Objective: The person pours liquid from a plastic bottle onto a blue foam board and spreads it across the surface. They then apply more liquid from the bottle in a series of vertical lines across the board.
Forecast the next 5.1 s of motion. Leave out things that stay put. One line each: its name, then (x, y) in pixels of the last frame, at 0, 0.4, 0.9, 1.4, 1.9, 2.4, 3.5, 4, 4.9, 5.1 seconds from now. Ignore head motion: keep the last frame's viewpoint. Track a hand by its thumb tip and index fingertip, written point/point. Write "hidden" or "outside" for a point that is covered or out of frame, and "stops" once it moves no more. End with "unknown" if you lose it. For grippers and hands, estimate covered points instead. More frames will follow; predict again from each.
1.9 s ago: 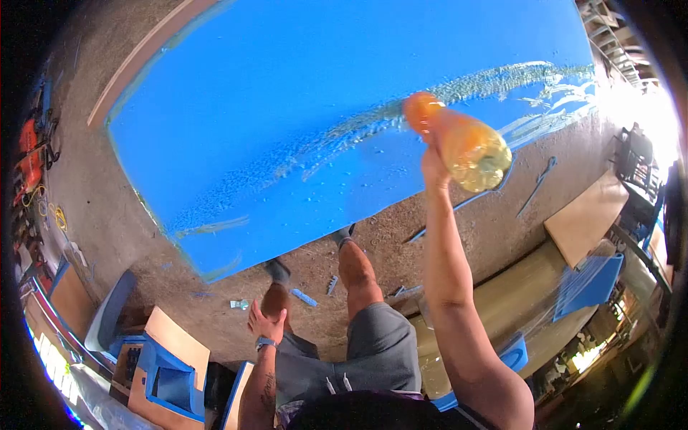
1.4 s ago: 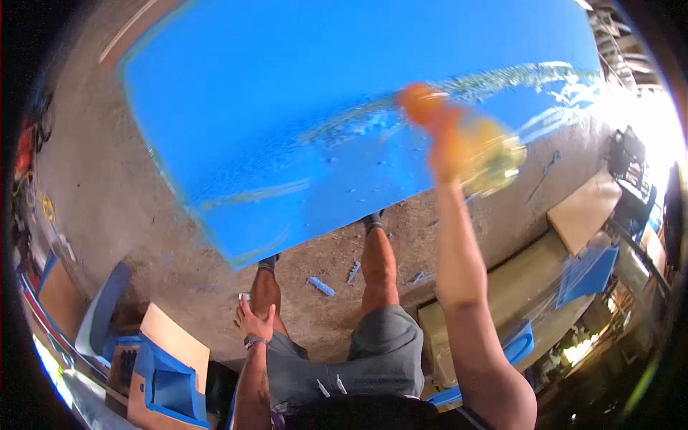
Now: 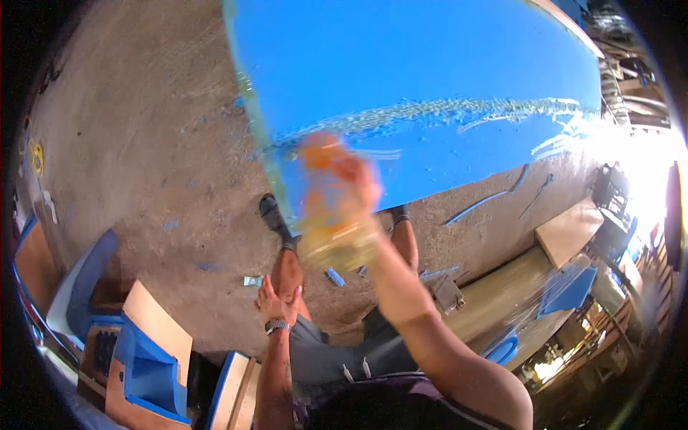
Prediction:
clear plastic bottle of amber liquid: (333, 202) (473, 167) (484, 164) (466, 182) (512, 155) (538, 191) (309, 299) (370, 283) (510, 216) (484, 238)
right hand: (339, 172)/(337, 157) (451, 148)/(454, 136) (488, 140)/(486, 128) (475, 156)/(466, 141) (517, 144)/(519, 133) (523, 187)/(527, 180) (332, 276)/(305, 273) (391, 258)/(372, 253) (509, 206)/(509, 195) (490, 220)/(488, 211)

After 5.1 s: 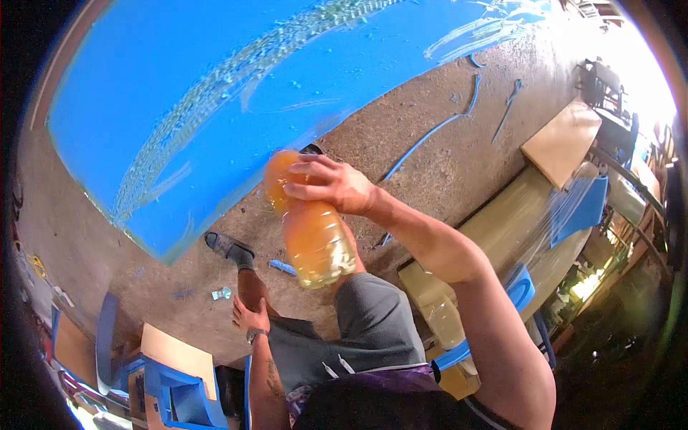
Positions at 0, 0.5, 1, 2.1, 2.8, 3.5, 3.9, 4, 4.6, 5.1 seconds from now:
clear plastic bottle of amber liquid: (311, 223) (390, 177) (462, 110) (128, 254) (175, 277) (202, 116) (212, 218) (329, 124) (368, 64) (353, 126)
left hand: (262, 300)/(233, 295) (282, 285)/(253, 273) (292, 264)/(261, 253) (274, 287)/(247, 284) (262, 298)/(241, 294) (257, 293)/(240, 291) (278, 273)/(255, 276) (291, 266)/(264, 272) (339, 216)/(301, 227) (378, 191)/(345, 182)
right hand: (323, 191)/(301, 183) (396, 149)/(380, 134) (461, 92)/(456, 72) (131, 252)/(118, 241) (168, 267)/(153, 258) (202, 132)/(187, 109) (211, 194)/(191, 191) (320, 106)/(293, 100) (364, 44)/(332, 32) (366, 91)/(336, 88)

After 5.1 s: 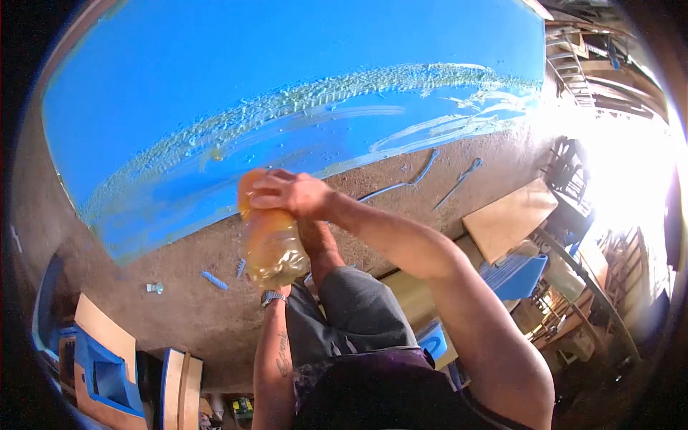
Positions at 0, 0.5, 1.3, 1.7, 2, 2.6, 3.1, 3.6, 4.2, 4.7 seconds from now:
clear plastic bottle of amber liquid: (271, 231) (300, 234) (388, 173) (452, 138) (503, 117) (509, 140) (509, 129) (549, 122) (553, 109) (553, 127)
left hand: (293, 259)/(270, 244) (284, 259)/(256, 247) (287, 246)/(257, 238) (338, 235)/(313, 223) (383, 223)/(363, 210) (413, 194)/(391, 181) (428, 182)/(411, 169) (465, 187)/(458, 169) (475, 188)/(468, 171) (480, 182)/(470, 166)
right hand: (291, 199)/(266, 196) (308, 217)/(286, 211) (392, 161)/(376, 145) (455, 122)/(448, 114) (500, 112)/(499, 96) (507, 136)/(508, 123) (509, 119)/(507, 111) (546, 120)/(550, 109) (555, 107)/(556, 99) (552, 126)/(556, 117)

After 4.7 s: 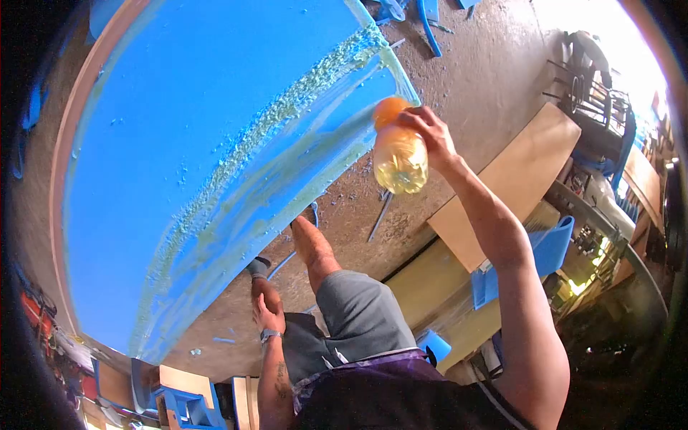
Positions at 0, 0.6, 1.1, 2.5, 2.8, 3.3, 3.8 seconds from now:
clear plastic bottle of amber liquid: (399, 148) (435, 89) (442, 125) outside outside (107, 417) (113, 389)
left hand: (280, 304)/(260, 293) (281, 301)/(262, 290) (278, 302)/(259, 291) outside outside (119, 428)/(107, 424) (130, 405)/(122, 399)
right hand: (402, 141)/(399, 118) (424, 92)/(429, 66) (441, 112)/(438, 106) outside outside/(137, 427) (121, 411)/(111, 405) (121, 382)/(114, 376)

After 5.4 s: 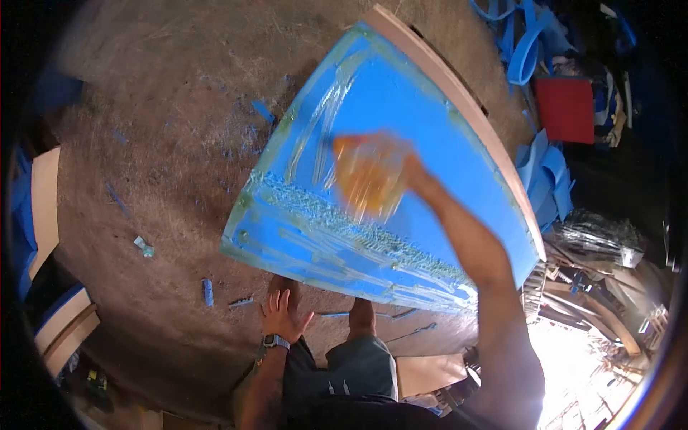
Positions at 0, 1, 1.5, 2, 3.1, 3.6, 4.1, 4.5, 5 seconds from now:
clear plastic bottle of amber liquid: (369, 176) (409, 229) (462, 180) (501, 170) (474, 261) (475, 295) (517, 246) (510, 250) (500, 299)
left hand: (311, 314)/(285, 290) (319, 314)/(298, 289) (329, 313)/(311, 289) (352, 324)/(330, 309) (399, 325)/(381, 309) (408, 327)/(393, 316) (409, 328)/(395, 317) (414, 327)/(399, 317) (437, 329)/(425, 322)
right hand: (369, 152)/(362, 138) (433, 206)/(423, 187) (470, 183)/(471, 167) (494, 184)/(499, 175) (480, 251)/(480, 240) (477, 282)/(481, 277) (519, 249)/(517, 241) (513, 250)/(516, 245) (502, 287)/(501, 284)

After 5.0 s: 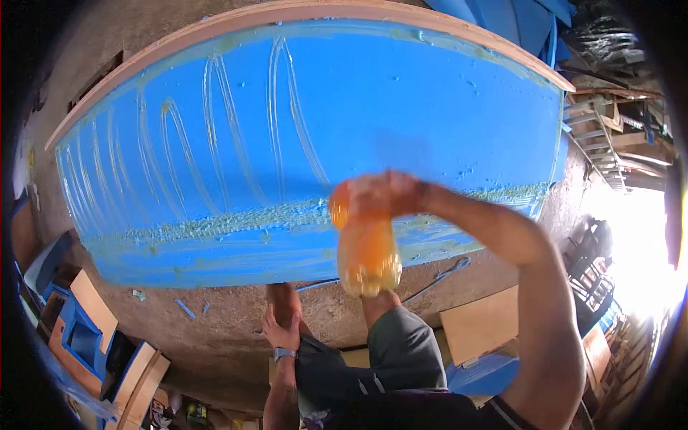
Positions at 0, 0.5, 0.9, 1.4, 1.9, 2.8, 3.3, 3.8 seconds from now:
clear plastic bottle of amber liquid: (365, 240) (401, 242) (423, 52) (454, 152) (490, 221) (499, 215) (517, 198) (528, 98)
left hand: (297, 315)/(270, 305) (342, 305)/(315, 290) (367, 305)/(340, 293) (385, 299)/(358, 289) (381, 300)/(354, 289) (386, 298)/(360, 287) (406, 299)/(379, 292) (412, 301)/(388, 293)
right hand: (362, 206)/(347, 199) (404, 218)/(396, 201) (432, 50)/(435, 34) (460, 135)/(463, 117) (487, 216)/(488, 200) (497, 195)/(500, 185) (513, 174)/(512, 161) (528, 103)/(533, 88)

